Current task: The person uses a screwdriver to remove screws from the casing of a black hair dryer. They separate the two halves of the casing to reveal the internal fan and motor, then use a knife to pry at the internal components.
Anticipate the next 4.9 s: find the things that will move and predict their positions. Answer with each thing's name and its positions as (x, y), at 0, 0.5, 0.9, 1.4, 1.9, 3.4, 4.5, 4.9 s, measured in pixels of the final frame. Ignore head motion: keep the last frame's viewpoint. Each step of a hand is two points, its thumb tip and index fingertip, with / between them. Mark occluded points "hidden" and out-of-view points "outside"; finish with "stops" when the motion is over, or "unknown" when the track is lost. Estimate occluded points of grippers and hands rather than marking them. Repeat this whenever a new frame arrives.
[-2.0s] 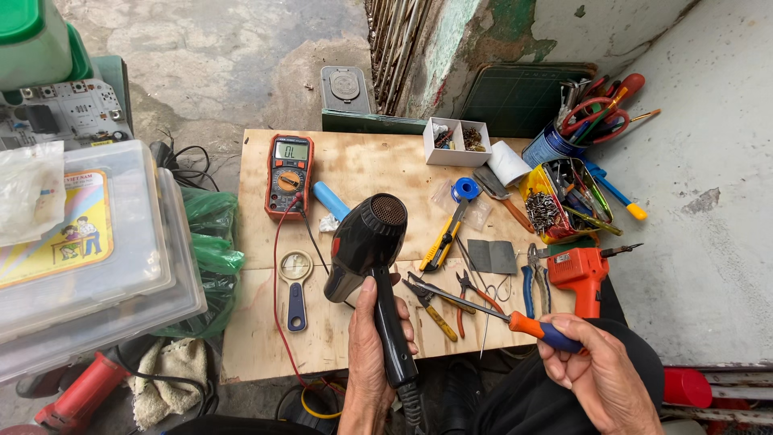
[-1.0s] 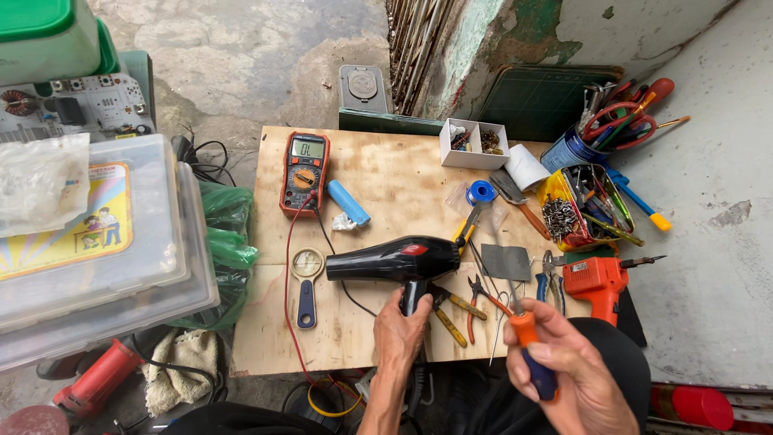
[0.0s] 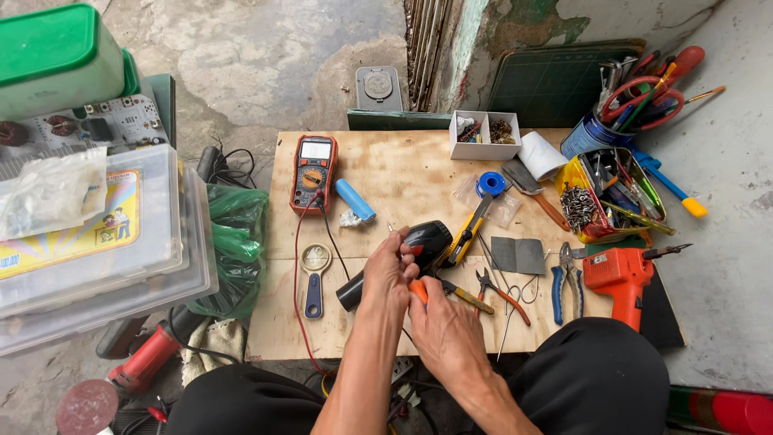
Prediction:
orange and blue screwdriver: (417, 288) (481, 282) (478, 293) (481, 304) (479, 305) (468, 315) (489, 332) (527, 285)
left hand: (396, 237)/(408, 235) (426, 245)/(422, 257) (434, 291)/(433, 288) (440, 303)/(436, 301) (442, 296)/(438, 293) (441, 318)/(438, 313) (449, 330)/(440, 333) (438, 297)/(408, 294)
right hand: (416, 299)/(422, 302) (484, 299)/(477, 277) (489, 303)/(468, 286) (489, 301)/(467, 313) (486, 305)/(464, 308) (471, 329)/(456, 307) (488, 343)/(476, 339) (536, 302)/(537, 287)

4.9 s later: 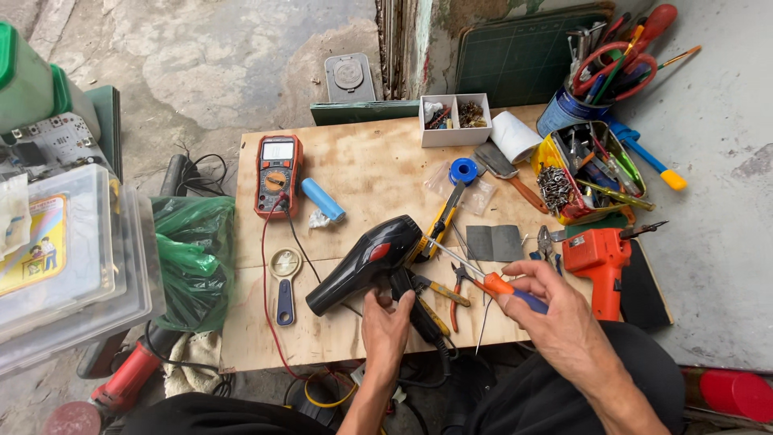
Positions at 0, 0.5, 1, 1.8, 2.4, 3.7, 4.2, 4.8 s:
black hair dryer: (377, 260) (363, 273) (318, 281) (323, 282) (337, 296) (306, 282) (291, 292) (282, 289)
orange and blue screwdriver: (493, 283) (528, 307) (449, 378) (429, 389) (474, 399) (438, 319) (425, 315) (409, 322)
left hand: (410, 298)/(383, 296) (383, 305)/(391, 318) (314, 312)/(361, 297) (323, 314)/(360, 329) (350, 331)/(372, 333) (314, 310)/(343, 319) (303, 319)/(329, 329) (295, 325)/(336, 335)
right hand: (501, 300)/(504, 283) (560, 314)/(575, 306) (481, 373)/(509, 352) (448, 381)/(468, 370) (475, 405)/(480, 434) (471, 251)/(466, 293) (429, 274)/(442, 292) (425, 295)/(413, 277)

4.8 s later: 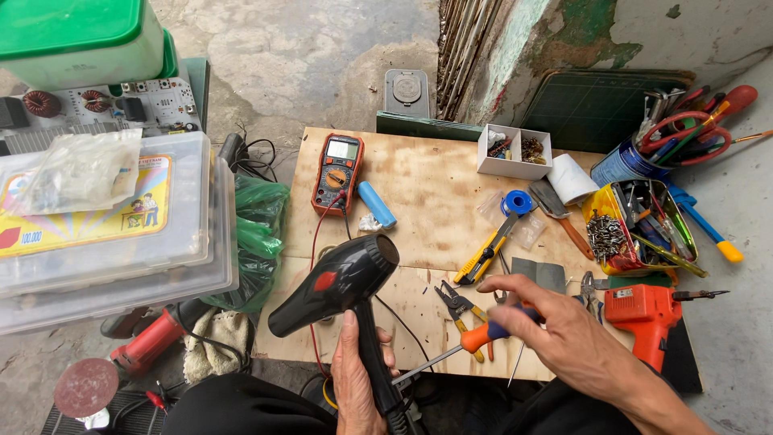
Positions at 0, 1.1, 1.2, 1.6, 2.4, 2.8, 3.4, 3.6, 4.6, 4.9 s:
black hair dryer: (345, 283) (371, 284) (373, 281) (376, 280) (394, 247) (386, 246) (386, 251) (379, 249) (440, 158) (443, 157)
orange and blue screwdriver: (473, 340) (461, 399) (458, 410) (475, 401) (484, 335) (480, 315) (483, 310) (482, 304) (500, 249) (502, 258)
left hand: (348, 320)/(384, 339) (363, 321)/(403, 308) (363, 318)/(402, 306) (363, 318)/(401, 305) (398, 279)/(407, 290) (395, 276)/(403, 282) (397, 281)/(405, 286) (389, 278)/(399, 285) (445, 189)/(436, 185) (449, 190)/(437, 186)

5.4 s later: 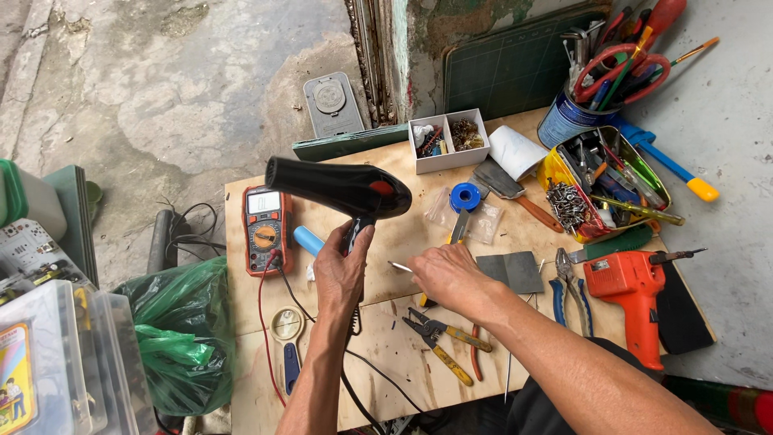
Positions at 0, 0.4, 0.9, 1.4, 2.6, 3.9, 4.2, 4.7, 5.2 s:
black hair dryer: (353, 197) (341, 221) (341, 257) (350, 306) (378, 348) (306, 375) (305, 377) (294, 296) (302, 227)
orange and blue screwdriver: (435, 277) (423, 266) (466, 306) (490, 349) (515, 391) (444, 398) (435, 390) (432, 290) (406, 255)
left hand: (371, 232)/(354, 228) (367, 254)/(361, 256) (336, 303)/(367, 309) (360, 358)/(374, 357) (412, 388)/(405, 393) (331, 421)/(345, 401) (323, 424)/(340, 410) (318, 336)/(326, 334) (328, 263)/(329, 271)
right hand: (416, 279)/(423, 283) (406, 268)/(416, 284) (399, 299)/(424, 317) (411, 347)/(440, 363) (548, 417)/(538, 375) (436, 416)/(441, 397) (435, 388)/(443, 393) (406, 300)/(419, 309) (392, 265)/(395, 271)

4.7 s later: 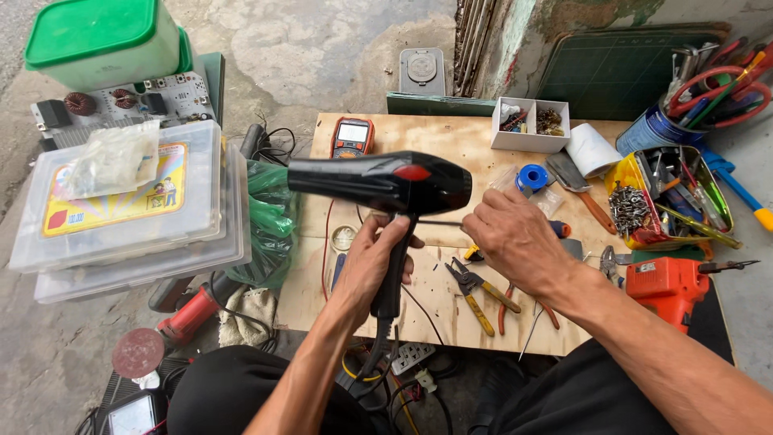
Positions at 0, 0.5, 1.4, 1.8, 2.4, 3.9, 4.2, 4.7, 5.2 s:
black hair dryer: (394, 190) (411, 141) (417, 160) (422, 166) (427, 164) (427, 157) (431, 158) (439, 159) (438, 161)
orange and blue screwdriver: (501, 227) (481, 199) (479, 220) (486, 225) (490, 228) (504, 220) (500, 219) (505, 225) (506, 223)
left hand: (407, 224)/(405, 232) (426, 174)/(417, 188) (434, 193)/(422, 205) (439, 201)/(426, 212) (445, 197)/(432, 209) (445, 188)/(431, 201) (449, 187)/(436, 201) stops
right hand: (474, 230)/(484, 241) (466, 204)/(467, 210) (462, 218)/(464, 221) (465, 223)/(465, 231) (467, 224)/(470, 227) (477, 215)/(478, 220) (478, 214)/(481, 213) (476, 218)/(480, 224) (480, 219)/(485, 226)

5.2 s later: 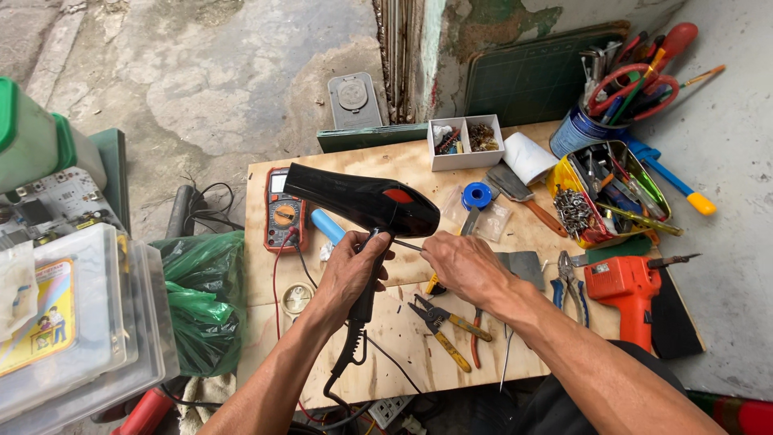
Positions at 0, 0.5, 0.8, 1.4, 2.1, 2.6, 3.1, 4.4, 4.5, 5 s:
black hair dryer: (370, 209) (366, 207) (373, 208) (383, 213) (308, 235) (280, 281) (284, 281) (297, 276) (304, 278) (370, 289)
orange and blue screwdriver: (453, 259) (450, 262) (458, 266) (467, 265) (508, 267) hidden hidden (512, 292) stops
yellow utility knife: (440, 279) (440, 279) (440, 279) (440, 279) (440, 279) (445, 261) (471, 251) (484, 255) stops
left hand: (390, 239)/(380, 251) (386, 240)/(374, 249) (391, 247)/(373, 250) (397, 249)/(381, 246) (324, 260)/(336, 267) (292, 309)/(312, 303) (293, 310)/(314, 303) (315, 310)/(328, 307) (324, 310)/(334, 310) (386, 326)/(393, 329)
right hand: (426, 259)/(433, 265) (435, 267)/(437, 255) (443, 271)/(450, 263) (453, 270)/(458, 272) (498, 265)/(492, 276) (441, 247)/(470, 226) (471, 248)/(496, 207) (405, 277)/(393, 280) (418, 259)/(404, 265) (408, 272)/(412, 253)

